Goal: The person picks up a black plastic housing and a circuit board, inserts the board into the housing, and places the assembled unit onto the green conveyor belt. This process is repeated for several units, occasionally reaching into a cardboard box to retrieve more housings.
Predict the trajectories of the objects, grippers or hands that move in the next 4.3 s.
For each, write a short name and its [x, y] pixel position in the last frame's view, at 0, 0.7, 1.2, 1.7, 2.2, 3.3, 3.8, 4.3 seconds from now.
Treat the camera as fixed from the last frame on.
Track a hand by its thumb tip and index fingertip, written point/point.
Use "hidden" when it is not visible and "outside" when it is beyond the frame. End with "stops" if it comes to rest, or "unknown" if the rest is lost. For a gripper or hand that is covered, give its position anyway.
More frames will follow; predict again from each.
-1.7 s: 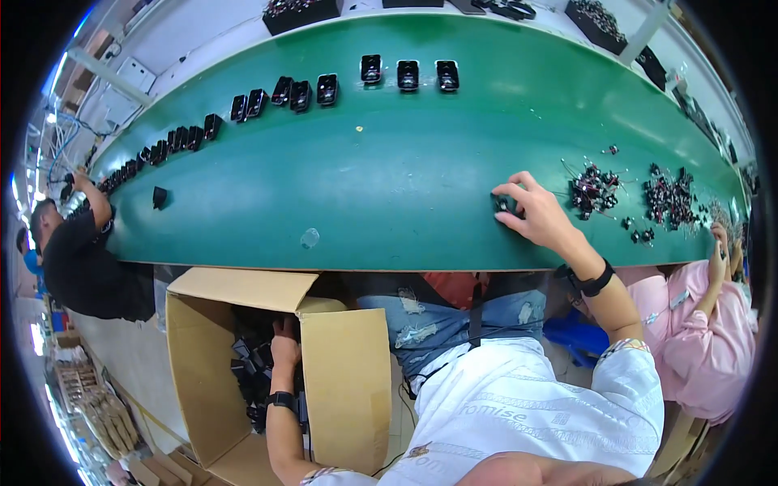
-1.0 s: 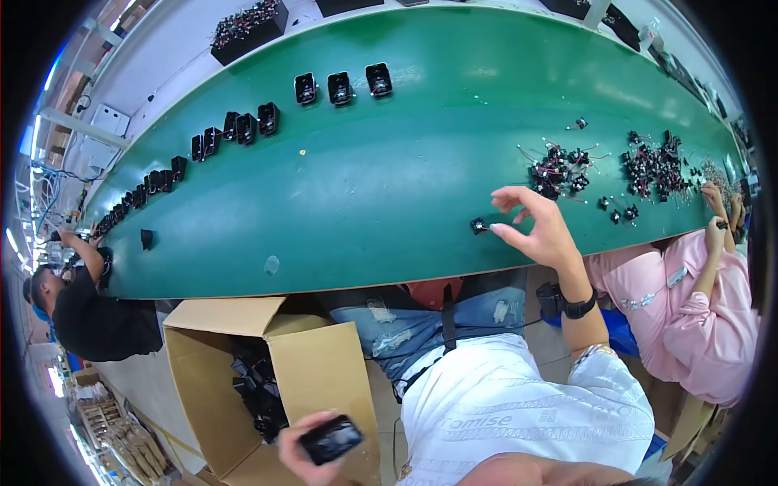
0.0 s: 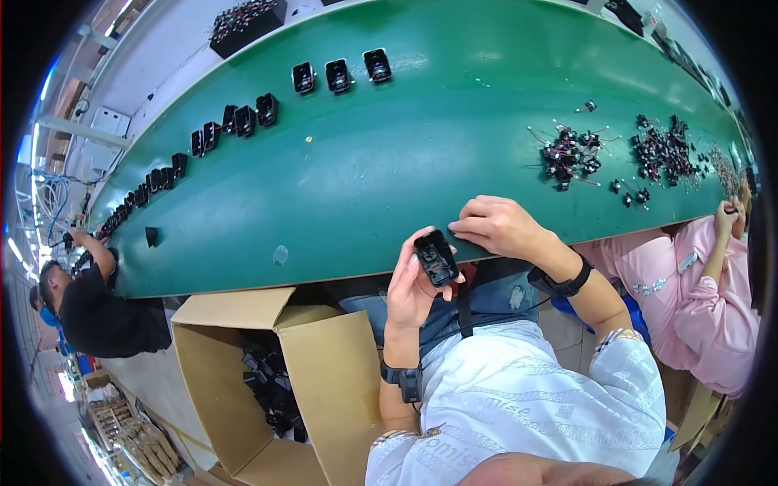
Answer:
black plastic housing: [435, 258] [444, 259] [439, 253] [448, 267] [437, 268] [443, 262] [437, 164] [437, 42]
small wired circuit board: [453, 230] [445, 273] [440, 267] [446, 282] [438, 278] [440, 268] hidden hidden
left hand: [411, 256]/[428, 228] [423, 259]/[436, 230] [419, 256]/[431, 224] [426, 273]/[433, 235] [408, 274]/[428, 237] [418, 259]/[430, 228] [377, 313]/[348, 278] [285, 355]/[264, 347]
right hand: [463, 233]/[458, 226] [456, 281]/[460, 272] [458, 270]/[444, 260] [457, 287]/[456, 281] [453, 284]/[455, 275] [454, 274]/[457, 271] [459, 191]/[447, 167] [449, 40]/[446, 27]

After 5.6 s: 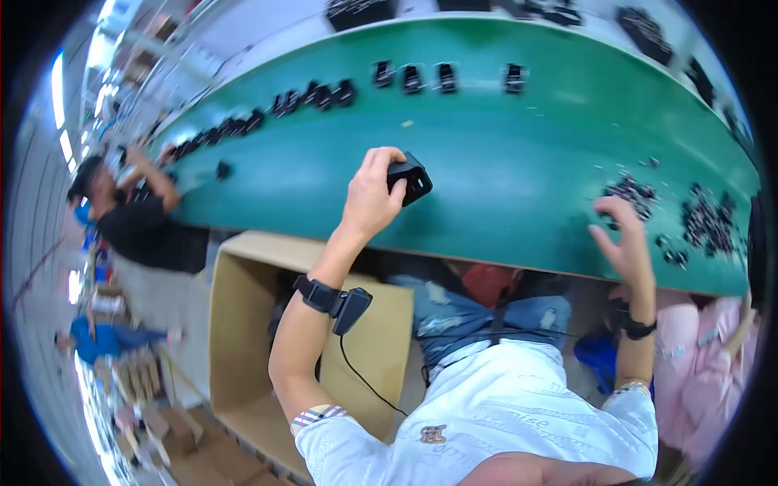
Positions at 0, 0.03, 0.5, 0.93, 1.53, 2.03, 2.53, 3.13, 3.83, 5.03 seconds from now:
black plastic housing: hidden hidden [451, 156] [459, 222] [587, 256] [581, 221] [585, 242] [584, 251] [589, 245] [595, 245]
black plastic housing: [411, 179] [437, 171] [547, 219] stops
small wired circuit board: hidden hidden hidden hidden [627, 176] [592, 208] [594, 222] [599, 244] [582, 261] [585, 262]
left hand: [398, 186]/[389, 161] [421, 178]/[411, 154] [466, 161]/[448, 144] [435, 215]/[455, 188] [573, 233]/[590, 229] [589, 217]/[591, 200] [579, 221]/[581, 213] [568, 224]/[585, 222] [563, 229]/[572, 217] [567, 222]/[581, 218]
right hand: [606, 234]/[609, 212] [602, 237]/[606, 216] [631, 231]/[636, 222] [614, 178]/[613, 170] [637, 175]/[634, 162] [601, 218]/[606, 205] [599, 244]/[614, 220] [602, 250]/[608, 245] [586, 264]/[596, 264] [584, 270]/[599, 264]

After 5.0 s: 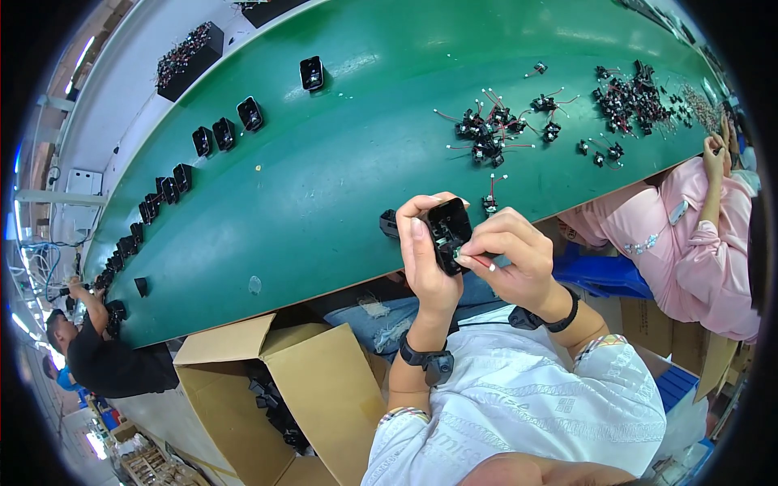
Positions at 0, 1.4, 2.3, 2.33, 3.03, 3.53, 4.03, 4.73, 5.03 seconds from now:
black plastic housing: [450, 234] [413, 187] [330, 68] stops
black plastic housing: [389, 224] hidden [381, 229] [379, 231] [423, 226] [450, 239] [458, 240] [448, 245] [457, 254]
small wired circuit board: [490, 203] [490, 203] [490, 203] [490, 203] [460, 198] [472, 186] stops
left hand: [408, 221]/[429, 201] [370, 224]/[357, 195] [392, 229]/[363, 212] [393, 229]/[358, 205] [439, 230]/[403, 193] [443, 261]/[454, 208] [435, 250]/[447, 198] [470, 251]/[445, 213] [429, 229]/[452, 205]
right hand: [459, 258]/[471, 247] [437, 206]/[422, 185] [508, 160]/[513, 157] [518, 174]/[522, 171] [478, 202]/[479, 193] [483, 249]/[484, 245] [484, 250]/[483, 247] [480, 249]/[477, 240] [481, 234]/[482, 228]

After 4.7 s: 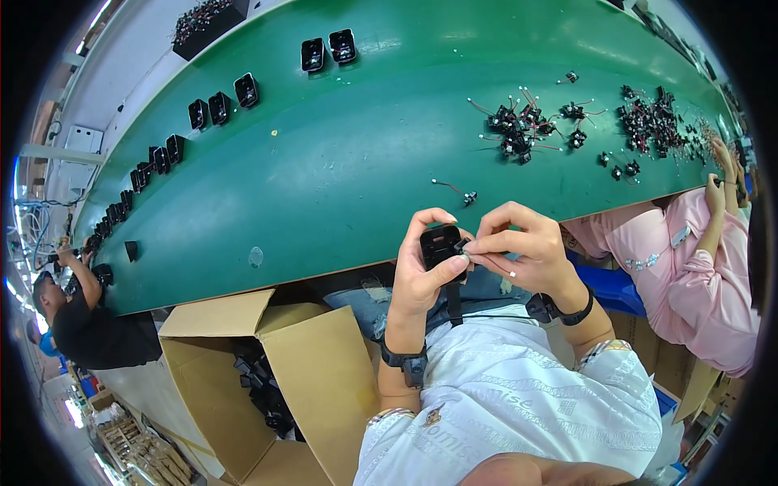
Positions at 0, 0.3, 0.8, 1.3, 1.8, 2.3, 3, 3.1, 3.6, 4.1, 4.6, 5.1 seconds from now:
black plastic housing: [442, 250] [452, 261] [442, 244] [450, 240] [451, 241] [457, 236] [397, 37] [381, 31] [363, 42] stops
black plastic housing: hidden hidden hidden hidden hidden hidden hidden hidden hidden hidden [376, 343] [485, 250]
small wired circuit board: [462, 247] [469, 245] [459, 251] [454, 260] [466, 256] [454, 249] hidden hidden hidden hidden hidden hidden
small wired circuit board: [469, 197] [469, 197] [469, 197] [469, 197] [469, 197] [469, 197] [469, 197] [469, 197] [469, 197] [498, 165] [511, 175] [516, 179]
left hand: [465, 259]/[443, 214] [424, 231]/[451, 207] [428, 251]/[421, 212] [410, 229]/[443, 213] [409, 225]/[448, 208] [421, 228]/[455, 212] [375, 367]/[370, 335] [316, 424]/[313, 405] [299, 362]/[273, 354] [285, 357]/[273, 355] [375, 351]/[367, 322] [491, 264]/[464, 211]
right hand: [476, 258]/[474, 248] [479, 242]/[481, 237] [469, 253]/[470, 243] [466, 262]/[468, 260] [477, 262]/[478, 252] [464, 260]/[461, 250] [412, 61]/[401, 46] [389, 51]/[384, 39] [447, 82]/[432, 59] [498, 184]/[492, 170] [500, 183]/[499, 177] [495, 186]/[496, 181]

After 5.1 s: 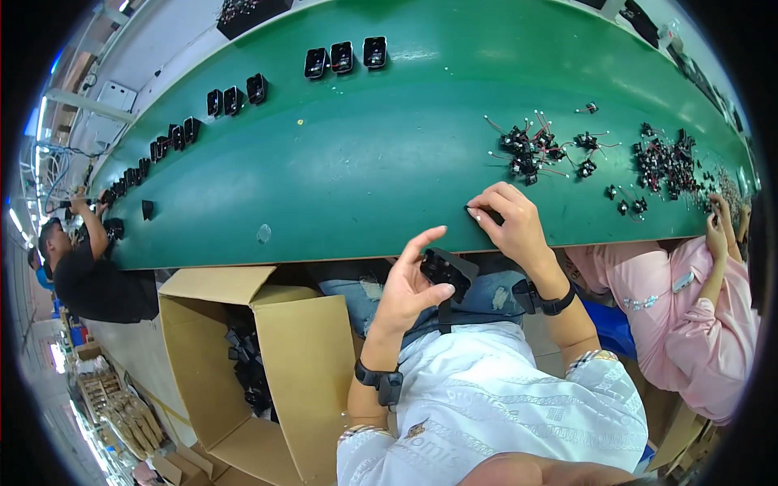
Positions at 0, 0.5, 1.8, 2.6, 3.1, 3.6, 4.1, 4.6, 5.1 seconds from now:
black plastic housing: [449, 273] [418, 263] [427, 273] [406, 224] [408, 51] [385, 51] stops
black plastic housing: hidden hidden hidden hidden hidden hidden hidden [298, 366] [483, 352]
small wired circuit board: [469, 209] [466, 240] [425, 284] hidden hidden hidden hidden hidden hidden
left hand: [453, 288]/[439, 232] [384, 260]/[443, 247] [391, 250]/[435, 264] [358, 252]/[394, 235] [270, 352]/[244, 343] [296, 365]/[293, 356] [288, 356]/[293, 353] [290, 368]/[300, 346] [487, 372]/[495, 335]
right hand: [478, 211]/[479, 205] [482, 244]/[486, 236] [442, 292]/[443, 286] [424, 255]/[422, 226] [405, 71]/[410, 51] [525, 166]/[526, 136] [530, 140]/[530, 130] [561, 176]/[565, 170] [536, 190]/[546, 183]

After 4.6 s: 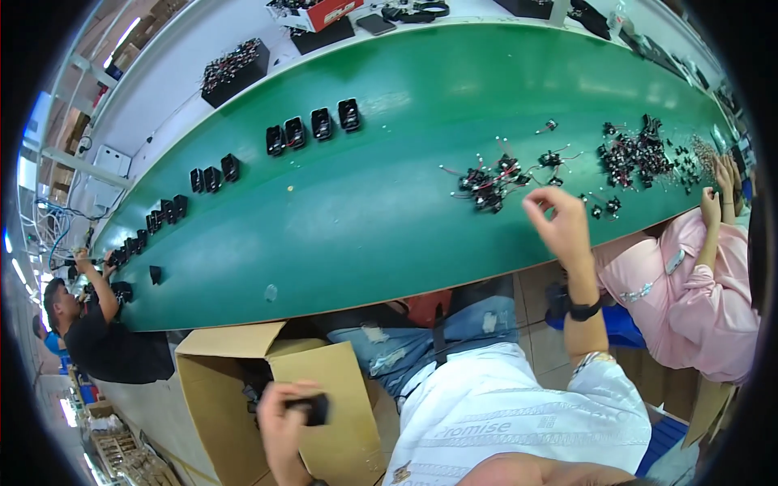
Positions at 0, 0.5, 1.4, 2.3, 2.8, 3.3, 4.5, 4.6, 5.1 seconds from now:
black plastic housing: [308, 409] [477, 380] [445, 268] [446, 279] [453, 285] [438, 290] [442, 291] [436, 288] [439, 295]
small wired circuit board: hidden [506, 216] [506, 223] [472, 279] [455, 279] [455, 292] [439, 301] [434, 299] hidden
left hand: [300, 412]/[307, 392] [484, 398]/[487, 362] [453, 287]/[442, 251] [445, 301]/[451, 260] [427, 289]/[451, 250] [454, 335]/[433, 261] [415, 289]/[445, 263] [410, 286]/[443, 266] [408, 289]/[437, 264]
right hand: [527, 204]/[530, 197] [507, 220]/[516, 212] [509, 232]/[509, 214] [479, 281]/[478, 275] [468, 285]/[469, 284] [462, 294]/[463, 291] [453, 307]/[451, 303] [454, 308]/[448, 300] [450, 318]/[442, 293]

